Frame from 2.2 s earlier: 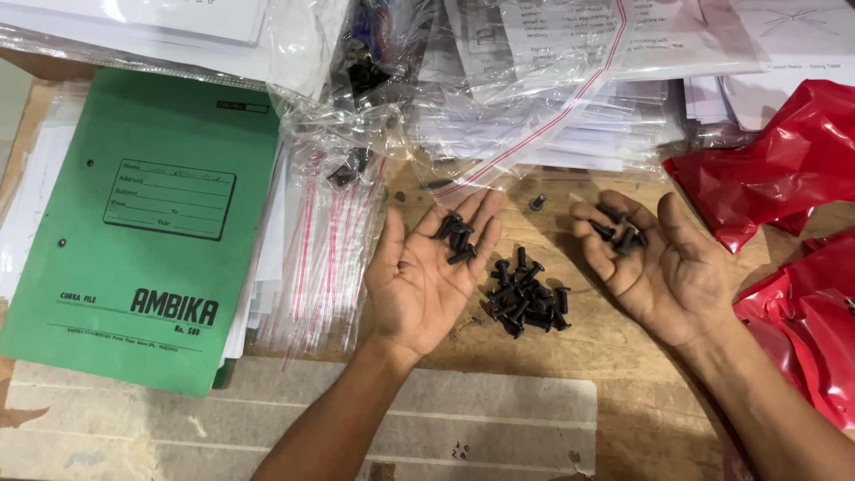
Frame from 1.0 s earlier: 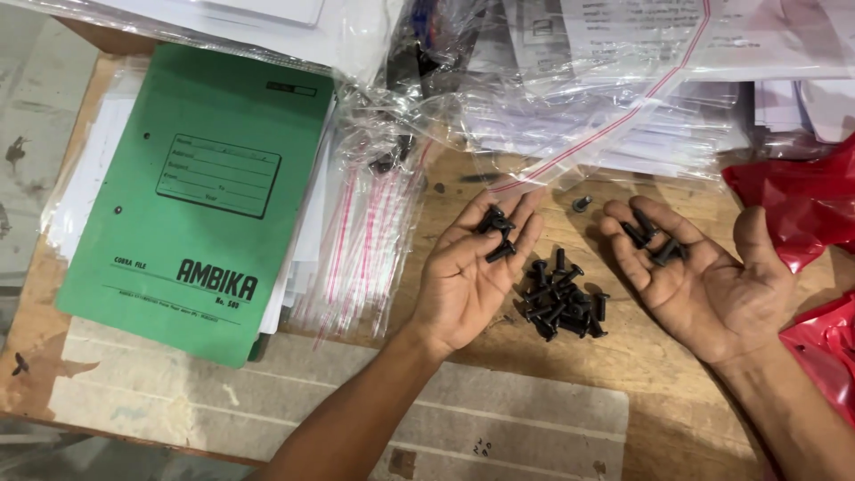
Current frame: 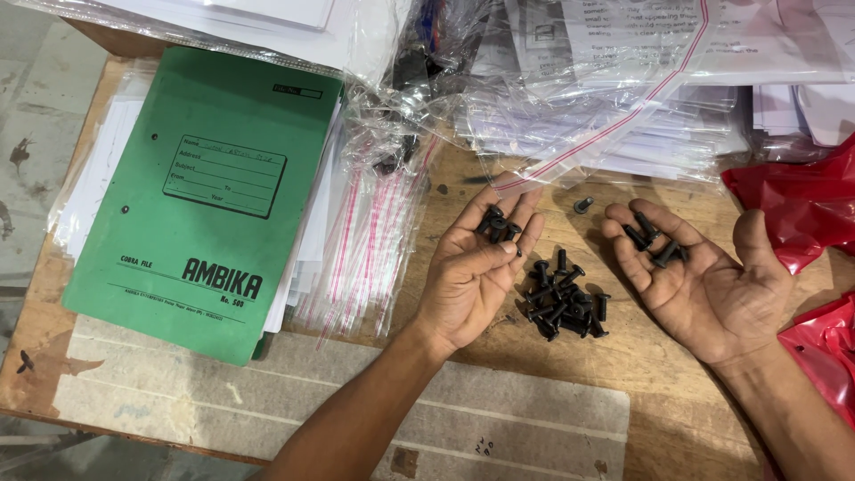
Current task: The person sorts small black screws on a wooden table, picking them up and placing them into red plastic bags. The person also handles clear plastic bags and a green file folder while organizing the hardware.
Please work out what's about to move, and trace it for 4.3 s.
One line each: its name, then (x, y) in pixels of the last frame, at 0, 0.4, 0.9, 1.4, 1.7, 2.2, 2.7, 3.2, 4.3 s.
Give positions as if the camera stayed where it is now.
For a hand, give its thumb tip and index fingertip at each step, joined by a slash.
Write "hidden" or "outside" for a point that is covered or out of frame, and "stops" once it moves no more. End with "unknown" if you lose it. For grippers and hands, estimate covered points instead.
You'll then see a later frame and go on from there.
handful of black screws: (497, 227) (498, 227) (500, 231) (501, 232) (504, 233) (509, 238) (528, 244) (514, 242) (474, 262)
small bunch of black screws: (653, 239) (654, 239) (657, 240) (658, 240) (660, 240) (694, 234) (653, 227) (573, 209) hidden
left hand: (517, 250)/(512, 177) (517, 251)/(513, 175) (473, 224)/(513, 174) (467, 215)/(513, 173) (468, 216)/(515, 174) (459, 213)/(516, 175) (462, 212)/(535, 178) (456, 213)/(518, 187) (448, 208)/(470, 234)
right hand: (767, 205)/(635, 208) (771, 205)/(636, 207) (777, 209)/(640, 209) (780, 210)/(641, 208) (786, 206)/(643, 207) (854, 212)/(677, 195) (778, 186)/(633, 185) (662, 164)/(555, 172) (644, 333)/(637, 296)

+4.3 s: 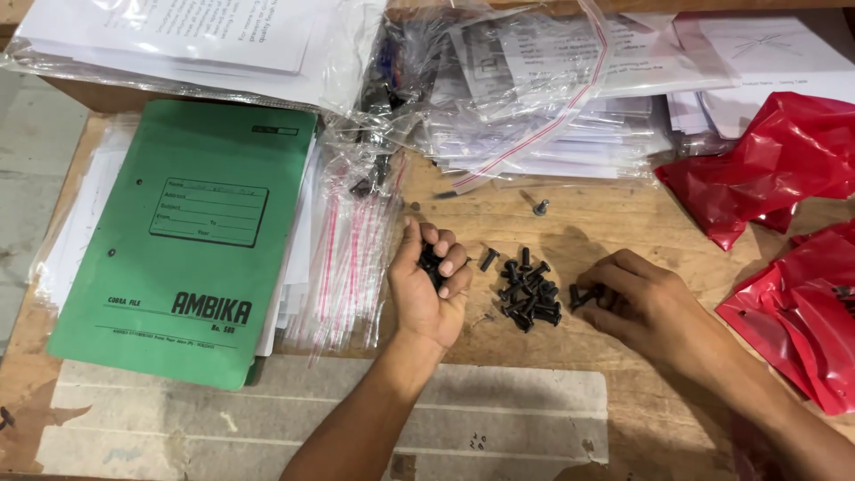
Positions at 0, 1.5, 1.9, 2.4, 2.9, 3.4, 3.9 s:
small bunch of black screws: (584, 295) (626, 295) hidden hidden hidden (667, 283) (671, 269)
right hand: (585, 313)/(577, 282) (595, 294)/(573, 291) (560, 302)/(534, 279) (589, 281)/(584, 275) (594, 340)/(579, 312) (671, 265)/(653, 278) (703, 243)/(644, 235)

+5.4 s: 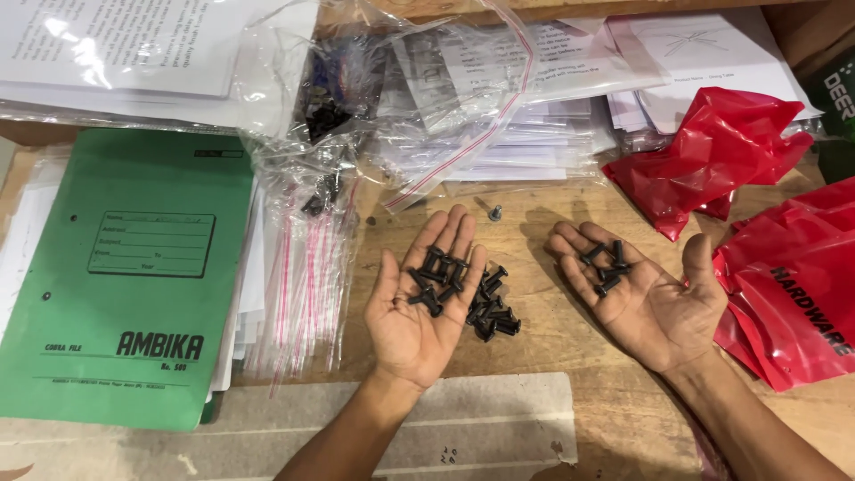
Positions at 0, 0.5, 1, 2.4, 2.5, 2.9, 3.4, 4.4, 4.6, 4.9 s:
handful of black screws: (437, 278) (445, 283) hidden (387, 280) (387, 281) (386, 283) (381, 286) (386, 284) (387, 284) (393, 282)
small bunch of black screws: (607, 266) (605, 263) (412, 302) hidden hidden hidden hidden hidden hidden hidden
small bunch of black screws: hidden hidden hidden (560, 243) (545, 271) (581, 253) (625, 232) (601, 256) (596, 261) (588, 270)
left hand: (383, 248)/(443, 215) (390, 251)/(453, 219) (378, 251)/(415, 220) (367, 245)/(381, 262) (367, 245)/(381, 262) (365, 247)/(380, 264) (361, 249)/(375, 266) (365, 249)/(380, 266) (364, 248)/(381, 265) (371, 250)/(392, 261)
right hand: (719, 229)/(583, 227) (697, 224)/(586, 226) (382, 299)/(369, 281) (537, 262)/(521, 247) (514, 279)/(502, 258) (506, 289)/(503, 263) (628, 208)/(618, 217) (488, 288)/(471, 272) (484, 286)/(470, 271) (608, 219)/(564, 235)

